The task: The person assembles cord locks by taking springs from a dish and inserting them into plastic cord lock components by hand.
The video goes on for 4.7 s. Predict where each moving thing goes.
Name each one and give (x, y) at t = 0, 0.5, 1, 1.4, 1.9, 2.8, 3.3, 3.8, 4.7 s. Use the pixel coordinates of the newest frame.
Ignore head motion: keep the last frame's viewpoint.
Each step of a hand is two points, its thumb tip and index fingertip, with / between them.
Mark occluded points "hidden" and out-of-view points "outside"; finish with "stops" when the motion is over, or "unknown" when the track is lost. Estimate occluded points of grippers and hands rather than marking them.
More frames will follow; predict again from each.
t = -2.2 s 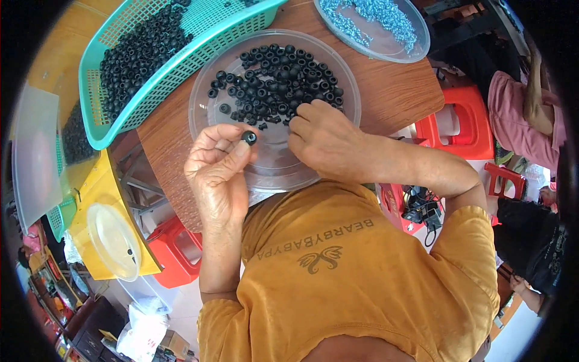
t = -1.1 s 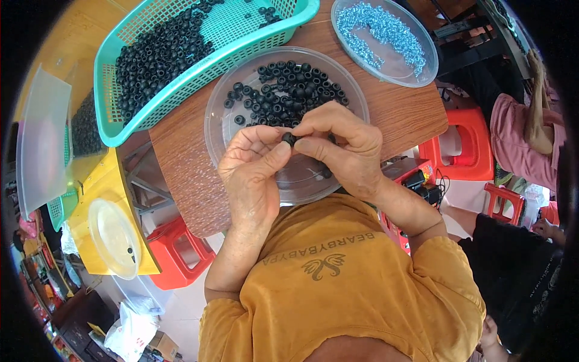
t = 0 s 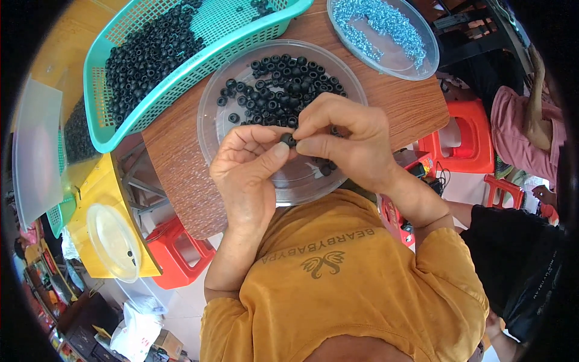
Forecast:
left hand: (281, 146)/(267, 135) (285, 148)/(272, 136) (285, 150)/(273, 139) (287, 151)/(274, 139) (291, 154)/(277, 146) (288, 142)/(287, 129) (290, 143)/(275, 113) (288, 144)/(283, 117) (208, 161)/(198, 146)
right hand: (304, 145)/(305, 140) (301, 146)/(303, 139) (304, 146)/(305, 139) (302, 148)/(304, 141) (303, 148)/(297, 125) (299, 147)/(279, 118) (303, 143)/(288, 137) (301, 144)/(295, 134) outside

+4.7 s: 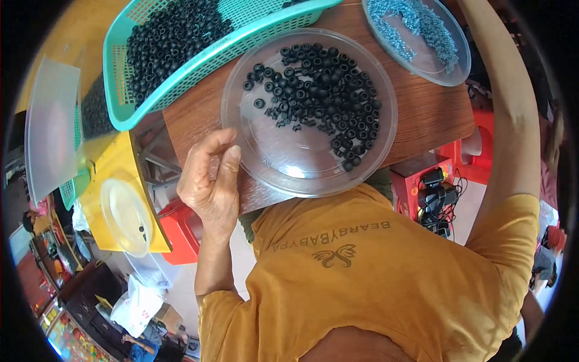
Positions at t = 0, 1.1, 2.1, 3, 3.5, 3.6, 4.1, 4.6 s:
black cord lock body: hidden (290, 125) (303, 136) (280, 143) (277, 145) (269, 144) (278, 150) (286, 143)
left hand: (228, 150)/(219, 135) (287, 127)/(278, 117) (297, 142)/(289, 130) (268, 147)/(266, 138) (265, 150)/(261, 139) (257, 150)/(255, 139) (270, 153)/(262, 143) (276, 146)/(268, 136)

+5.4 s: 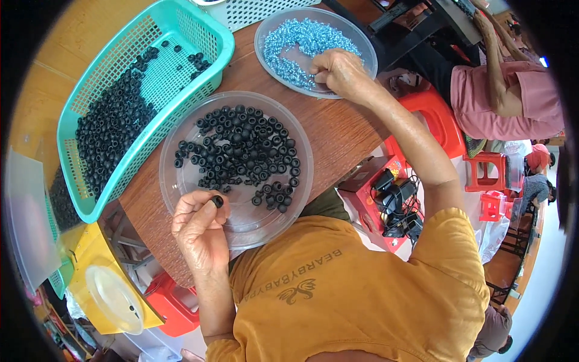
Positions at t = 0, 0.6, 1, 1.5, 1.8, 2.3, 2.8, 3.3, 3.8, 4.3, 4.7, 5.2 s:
black cord lock body: (216, 201) (218, 201) (217, 201) (208, 197) (217, 197) (202, 203) (199, 204) (193, 211) (198, 209) (201, 211) (204, 201) (211, 207)
small tangle of blue springs: hidden hidden (316, 75) (260, 154) (237, 191) (220, 190) (221, 193) (228, 200) stops
left hand: (209, 206)/(203, 198) (208, 204)/(208, 194) (205, 201)/(208, 195) (224, 192)/(219, 184) (235, 198)/(221, 184) (218, 197)/(206, 192) (211, 192)/(208, 188) (203, 201)/(199, 191) (195, 210)/(199, 191) (184, 212)/(200, 199) (201, 209)/(200, 189) (210, 213)/(200, 200)
right hand: (318, 77)/(320, 72) (316, 86)/(319, 82) (322, 80)/(328, 79) (271, 156)/(268, 148) (246, 197)/(246, 191) (228, 197)/(225, 187) (235, 195)/(231, 185) (245, 184)/(239, 180) (259, 230)/(252, 228) (248, 213)/(245, 211) (224, 198)/(217, 190) (222, 208)/(216, 200)

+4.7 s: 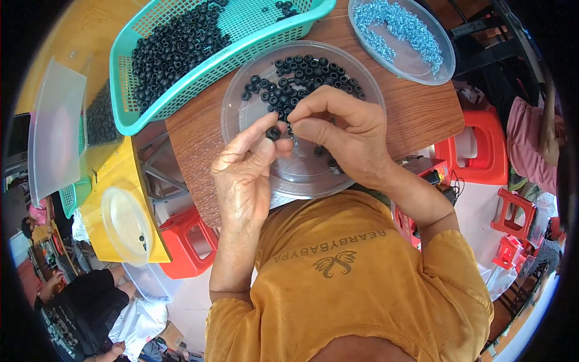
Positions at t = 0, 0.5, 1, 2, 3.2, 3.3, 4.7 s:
black cord lock body: (273, 133) (282, 140) (233, 131) (243, 144) (270, 137) stops
left hand: (269, 139)/(272, 121) (278, 145)/(269, 131) (226, 142)/(223, 126) (233, 149)/(231, 137) (265, 143)/(257, 132) stops
right hand: (300, 133)/(295, 122) (293, 144)/(292, 132) (297, 130)/(286, 115) (286, 135)/(282, 135) (288, 144)/(295, 134) (287, 145)/(294, 135) (288, 141)/(288, 133)

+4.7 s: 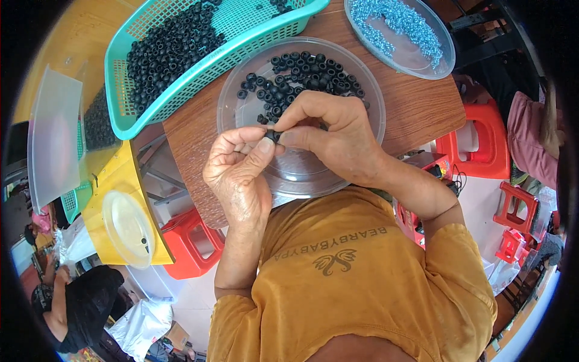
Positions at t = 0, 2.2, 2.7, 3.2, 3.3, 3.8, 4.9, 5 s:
left hand: (267, 142)/(255, 133) (261, 148)/(261, 137) (242, 116)/(241, 98) (247, 105)/(249, 99) (247, 108)/(249, 102) (272, 129)/(260, 112) (274, 139)/(258, 120) (271, 135)/(256, 116)
right hand: (286, 141)/(286, 132) outside (401, 46)/(394, 38) (390, 77)/(384, 69) (384, 82)/(376, 73) (294, 131)/(284, 113) (293, 136)/(283, 123) (292, 128)/(280, 117)

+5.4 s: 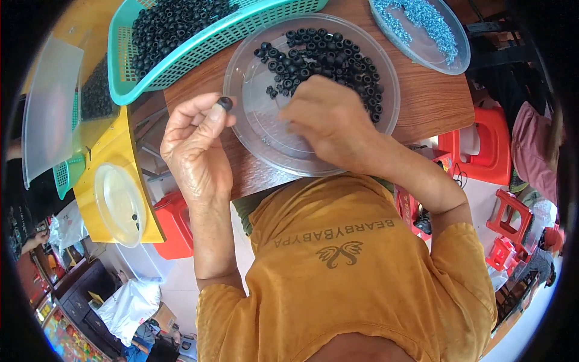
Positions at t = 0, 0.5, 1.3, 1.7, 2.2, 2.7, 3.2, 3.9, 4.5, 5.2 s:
black cord lock body: (224, 103) (238, 118) (279, 115) (283, 111) (294, 105) (304, 106) (294, 103) (275, 105) (243, 111) (275, 109)
left hand: (219, 110)/(212, 99) (231, 123)/(223, 115) (276, 122)/(262, 107) (279, 119)/(265, 107) (290, 113)/(277, 99) (299, 114)/(286, 104) (285, 109)/(278, 100) (265, 112)/(261, 98) (234, 119)/(230, 106) (269, 115)/(258, 104)
right hand: (295, 129)/(286, 119) (272, 151)/(272, 144) (292, 118)/(299, 111) (295, 115)/(295, 106) (307, 110)/(313, 102) (325, 104)/(330, 97) (422, 32)/(419, 27) (333, 119)/(327, 114) (316, 114)/(311, 109) (300, 115)/(304, 103)

